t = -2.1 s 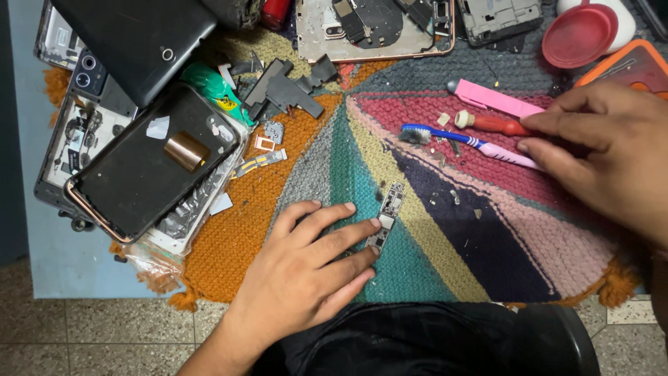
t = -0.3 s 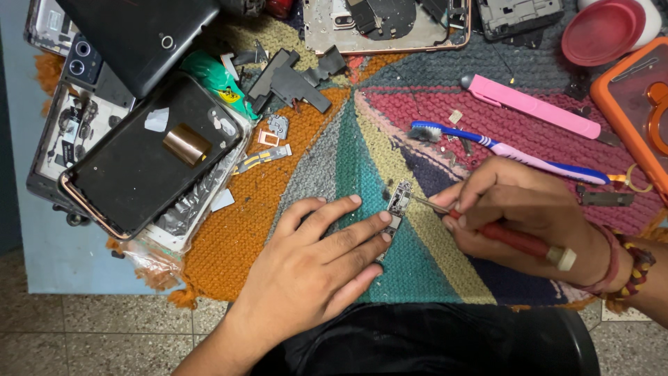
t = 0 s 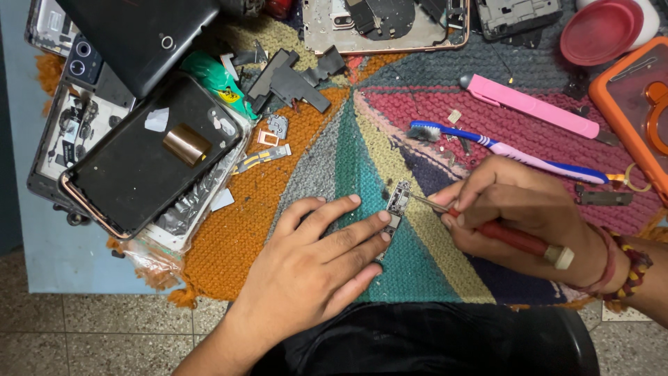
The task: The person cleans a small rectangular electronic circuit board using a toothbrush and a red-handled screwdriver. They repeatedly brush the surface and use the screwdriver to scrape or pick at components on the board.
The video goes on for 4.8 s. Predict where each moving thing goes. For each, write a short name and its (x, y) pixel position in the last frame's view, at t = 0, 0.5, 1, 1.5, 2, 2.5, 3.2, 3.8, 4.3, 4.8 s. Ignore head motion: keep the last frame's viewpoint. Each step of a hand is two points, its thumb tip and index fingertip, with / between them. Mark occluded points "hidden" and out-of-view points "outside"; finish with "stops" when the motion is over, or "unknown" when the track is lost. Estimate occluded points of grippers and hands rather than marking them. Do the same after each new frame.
red-handled screwdriver: (495, 231) (496, 229) (493, 232) (494, 233) (493, 228) (495, 228) (489, 224) (490, 224) (490, 224) (484, 221)

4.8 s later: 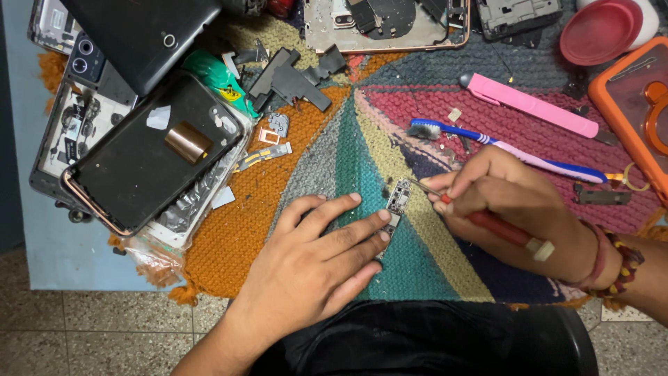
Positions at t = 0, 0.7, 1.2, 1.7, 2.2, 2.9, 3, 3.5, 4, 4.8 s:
small rectangular circuit board: (394, 218) (392, 221) (383, 221) (381, 220) (380, 221) (380, 221) (380, 221) (379, 220) (381, 219) (401, 216)
red-handled screwdriver: (484, 219) (496, 221) (513, 218) (508, 229) (506, 227) (504, 223) (504, 223) (505, 221) (506, 221) (523, 203)
left hand: (376, 271)/(385, 240) (377, 271)/(381, 243) (361, 265)/(371, 235) (355, 264)/(380, 227) (354, 265)/(379, 229) unknown
right hand: (442, 222)/(453, 214) (451, 220)/(467, 217) (459, 215)/(475, 210) (462, 228)/(478, 231) (460, 227)/(485, 231) (464, 229)/(476, 228) (465, 229)/(479, 228) (466, 232)/(481, 230) (472, 230)/(482, 228) (474, 206)/(490, 200)

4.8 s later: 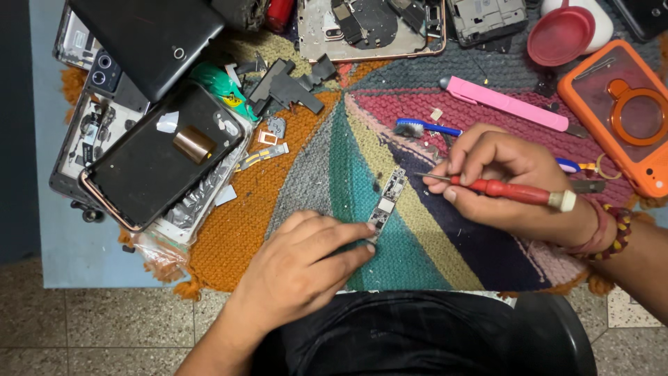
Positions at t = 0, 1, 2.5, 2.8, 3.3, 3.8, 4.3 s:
small rectangular circuit board: (386, 206) (378, 191) stops
red-handled screwdriver: (496, 188) (549, 87) (542, 81) stops
blue and pink toothbrush: (483, 142) (483, 142) (448, 216) (447, 220) (455, 186) (448, 225) (451, 211)
left hand: (355, 272)/(371, 249) (350, 257)/(363, 237) (346, 260)/(364, 238) (356, 246)/(359, 225) (358, 243)/(350, 229) stops
right hand: (454, 194)/(468, 188) (530, 97)/(554, 65) (472, 224)/(428, 210) (477, 230)/(431, 219) (478, 214)/(439, 196) (472, 232)/(432, 220) (476, 225)/(437, 213)

